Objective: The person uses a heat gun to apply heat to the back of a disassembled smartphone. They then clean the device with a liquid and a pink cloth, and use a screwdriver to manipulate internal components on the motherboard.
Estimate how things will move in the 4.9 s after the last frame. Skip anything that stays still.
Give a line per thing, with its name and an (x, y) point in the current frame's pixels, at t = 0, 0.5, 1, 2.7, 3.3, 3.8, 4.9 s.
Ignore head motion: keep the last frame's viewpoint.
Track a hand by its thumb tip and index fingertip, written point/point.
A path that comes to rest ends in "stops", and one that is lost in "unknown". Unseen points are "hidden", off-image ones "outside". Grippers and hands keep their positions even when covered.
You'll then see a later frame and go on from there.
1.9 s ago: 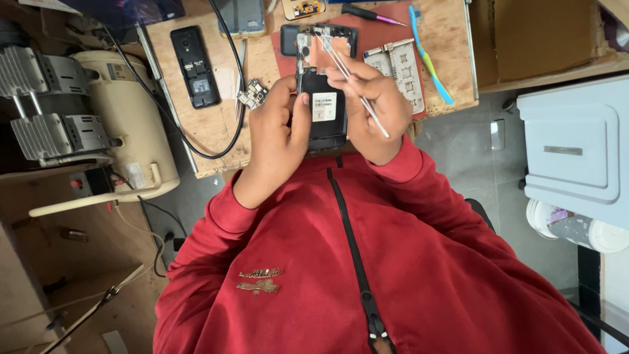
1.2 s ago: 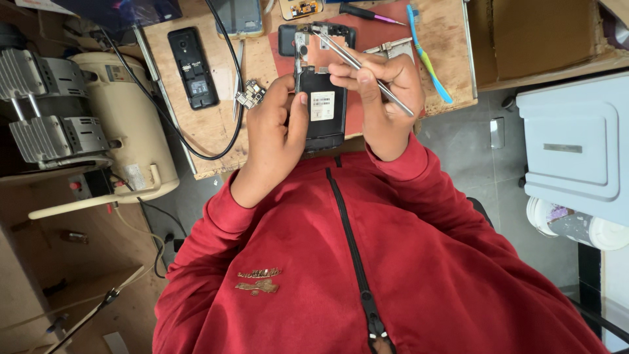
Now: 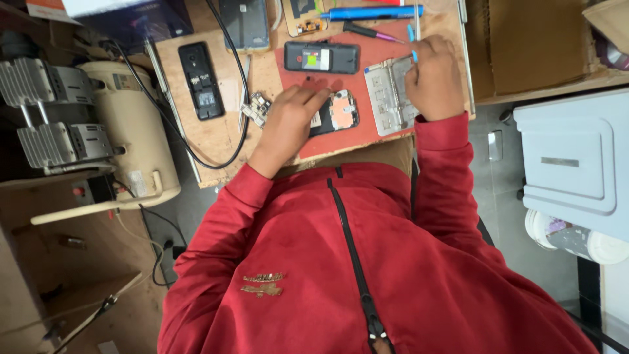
metal tweezers: (417, 35) (412, 50) (408, 41) (410, 43) (411, 45) (402, 62) (402, 62)
black corded heat gun: hidden hidden hidden hidden hidden (34, 51) (461, 108)
left hand: (306, 111)/(327, 90) (307, 106)/(308, 93) (310, 145)/(302, 102) unknown
right hand: (417, 69)/(412, 46) (413, 70)/(411, 53) (410, 47)/(415, 33) (416, 54)/(418, 54) (408, 57)/(411, 55) (374, 89)/(373, 83) (434, 97)/(474, 69)

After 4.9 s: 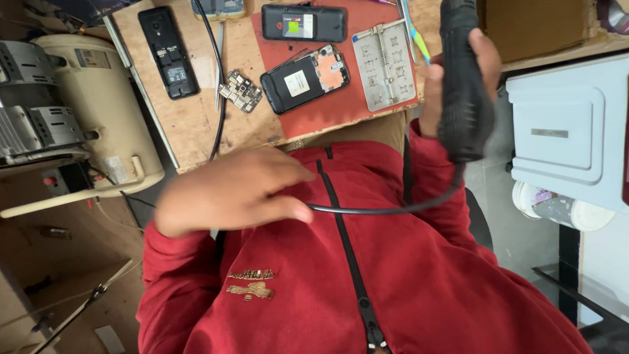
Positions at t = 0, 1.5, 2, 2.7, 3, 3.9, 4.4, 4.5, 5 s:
black corded heat gun: (463, 81) (420, 103) (413, 100) (414, 98) (418, 99) (420, 102) (419, 103) (420, 102) (442, 116)
left hand: (305, 217)/(306, 179) (280, 110)/(267, 69) (279, 110)/(265, 70) (279, 109)/(266, 68) (279, 109)/(266, 69) (279, 110)/(267, 68) (277, 110)/(268, 64) (277, 110)/(267, 63) (277, 89)/(277, 76)
right hand: (433, 68)/(478, 35) (382, 103)/(398, 72) (379, 101)/(395, 72) (381, 98)/(398, 67) (382, 99)/(398, 70) (380, 108)/(387, 82) (381, 105)/(389, 79) (380, 106)/(389, 78) (408, 121)/(420, 81)

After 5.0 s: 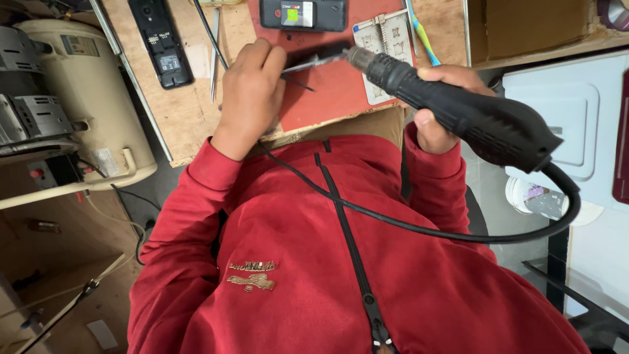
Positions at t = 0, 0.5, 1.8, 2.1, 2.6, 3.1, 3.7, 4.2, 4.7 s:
black corded heat gun: (454, 108) (458, 98) (443, 86) (447, 88) (450, 86) (420, 93) (426, 92) (432, 91) (434, 95)
left hand: (278, 75)/(278, 61) (278, 105)/(273, 59) (280, 99)/(274, 53) (279, 97)/(275, 54) (279, 96)/(276, 48) (280, 94)/(275, 52) stops
right hand: (418, 113)/(432, 70) (416, 95)/(429, 64) (403, 80)/(418, 53) (407, 84)/(423, 57) (411, 81)/(428, 52) (385, 93)/(395, 62) (390, 94)/(398, 62) (391, 96)/(400, 69) (391, 102)/(402, 71)

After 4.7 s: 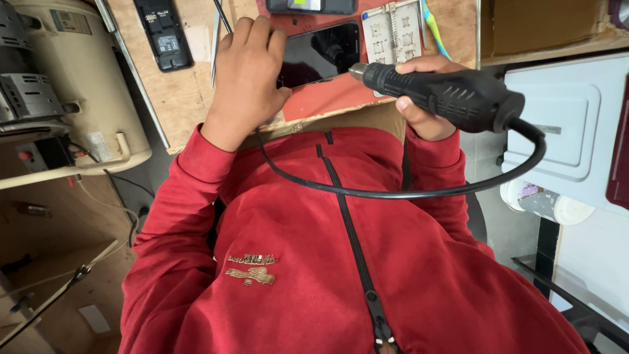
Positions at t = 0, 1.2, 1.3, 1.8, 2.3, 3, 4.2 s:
black corded heat gun: (440, 94) (425, 96) (427, 96) (427, 106) (425, 107) (444, 111) (439, 114)
left hand: (284, 88)/(280, 46) (283, 90)/(278, 46) (282, 88)/(279, 40) (286, 96)/(283, 46) (292, 103)/(278, 54) (295, 97)/(287, 48) (294, 81)/(283, 56)
right hand: (397, 99)/(408, 69) (388, 100)/(401, 67) (388, 100)/(400, 67) (391, 104)/(398, 76) (392, 106)/(399, 79) (404, 107)/(415, 75) (402, 112)/(416, 74)

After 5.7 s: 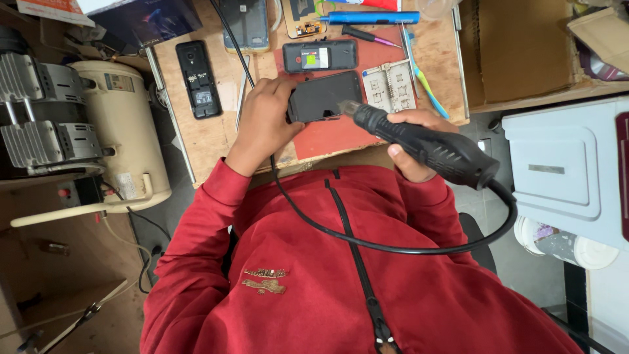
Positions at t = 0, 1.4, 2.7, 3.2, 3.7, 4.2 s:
black corded heat gun: (423, 146) (451, 126) (430, 130) stops
left hand: (300, 125)/(298, 84) (302, 122)/(293, 73) (291, 92)/(283, 93) (291, 91)/(284, 91) (290, 93)/(282, 95) (288, 93)/(285, 89)
right hand: (390, 147)/(397, 117) (424, 125)/(442, 99) (399, 130)/(411, 103) (401, 128)/(415, 104) stops

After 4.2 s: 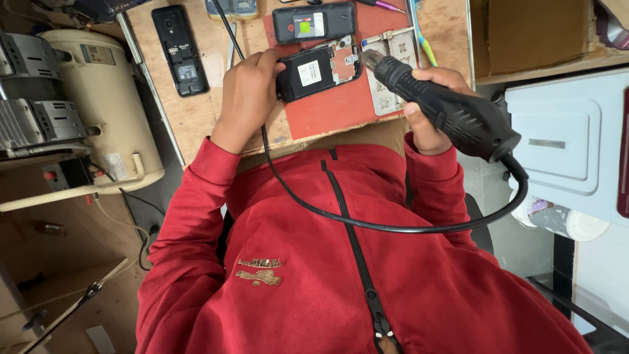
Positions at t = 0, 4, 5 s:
left hand: (280, 65)/(276, 61) (1, 75)/outside (157, 185)/(136, 165)
right hand: (406, 105)/(424, 75) (398, 52)/(424, 16) unknown

